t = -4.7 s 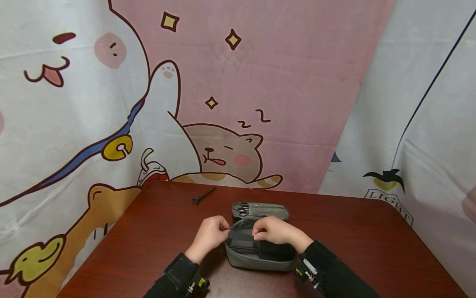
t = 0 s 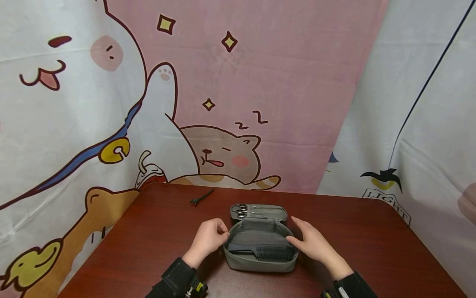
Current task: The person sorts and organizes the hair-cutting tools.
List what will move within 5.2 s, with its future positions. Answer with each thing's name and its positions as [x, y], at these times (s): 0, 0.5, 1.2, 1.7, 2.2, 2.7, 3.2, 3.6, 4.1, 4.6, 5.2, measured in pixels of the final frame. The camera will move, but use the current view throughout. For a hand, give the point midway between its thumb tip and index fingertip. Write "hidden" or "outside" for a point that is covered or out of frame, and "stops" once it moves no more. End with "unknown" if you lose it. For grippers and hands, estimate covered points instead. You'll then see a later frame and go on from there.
black hair clip: [202, 198] [202, 198] [202, 198] [203, 196] [205, 195] [205, 197] [203, 197] [204, 198] [202, 198] [204, 193] [219, 187]
left hand: [229, 236] [229, 235] [221, 206] [215, 196] [208, 196] [201, 202] [198, 205] [197, 206] [195, 207] [199, 202] [214, 196]

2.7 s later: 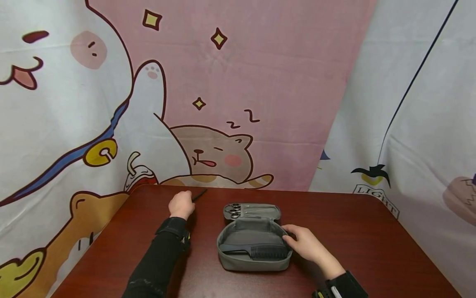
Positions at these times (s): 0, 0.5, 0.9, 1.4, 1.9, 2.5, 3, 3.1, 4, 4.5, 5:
black hair clip: [197, 198] [196, 198] [196, 199] [195, 199] [196, 194] [211, 188] [227, 192] [229, 194] [247, 216] [248, 221] [248, 222]
left hand: [193, 203] [190, 206] [190, 207] [187, 208] [192, 203] [206, 197] [220, 201] [222, 203] [241, 220] [246, 225] [248, 226]
right hand: [284, 235] [283, 236] [283, 236] [284, 236] [284, 236] [284, 232] [284, 212] [282, 210] [256, 216] [256, 223] [258, 225]

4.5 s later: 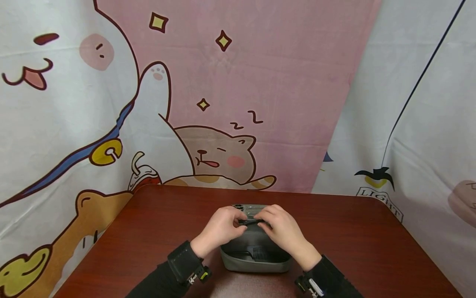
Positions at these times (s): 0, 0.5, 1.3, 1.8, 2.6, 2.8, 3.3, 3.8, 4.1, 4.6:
black hair clip: [251, 221] [251, 222] [257, 224] [258, 227] [260, 232] [259, 233] [261, 243] stops
left hand: [249, 226] [250, 226] [240, 219] [231, 227] [229, 234] stops
right hand: [259, 223] [260, 226] [264, 227] [264, 230] [265, 234] [264, 234] [261, 234] [261, 232] [262, 229] [270, 221]

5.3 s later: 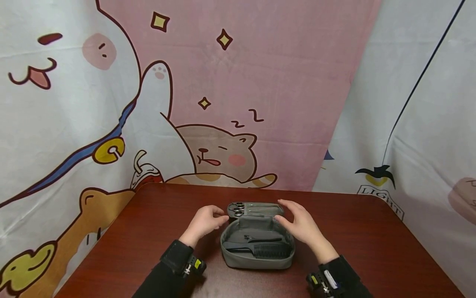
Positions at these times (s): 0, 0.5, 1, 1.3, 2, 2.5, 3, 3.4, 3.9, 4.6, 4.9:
left hand: [228, 218] [226, 208] [228, 209] [231, 210] [233, 214] [232, 212] [231, 208] [230, 205] [229, 204] [230, 194] [231, 193]
right hand: [279, 210] [284, 206] [285, 206] [286, 208] [284, 214] [284, 213] [285, 208] [286, 206] [288, 203] [289, 200] [289, 197]

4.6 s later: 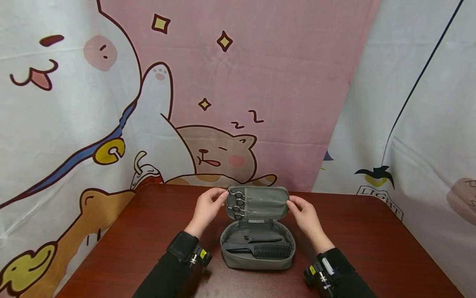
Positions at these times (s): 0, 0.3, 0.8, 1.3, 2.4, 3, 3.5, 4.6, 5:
left hand: [230, 194] [232, 194] [232, 200] [232, 215] [229, 248] [230, 252] [230, 253] [249, 253] [249, 251]
right hand: [289, 200] [289, 197] [290, 201] [291, 212] [291, 250] [290, 254] [289, 256] [279, 227] [277, 227]

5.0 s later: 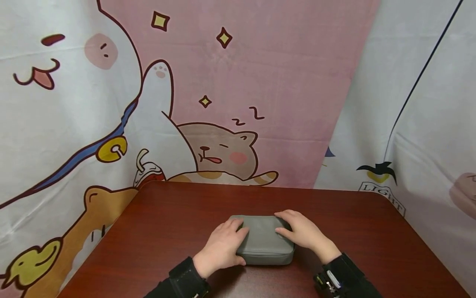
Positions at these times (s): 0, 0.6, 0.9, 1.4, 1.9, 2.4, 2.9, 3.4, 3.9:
gray zippered tool case: [262, 239] [261, 236] [260, 232] [256, 227] [252, 226] stops
left hand: [250, 247] [246, 238] [244, 229] [242, 215] [240, 209] stops

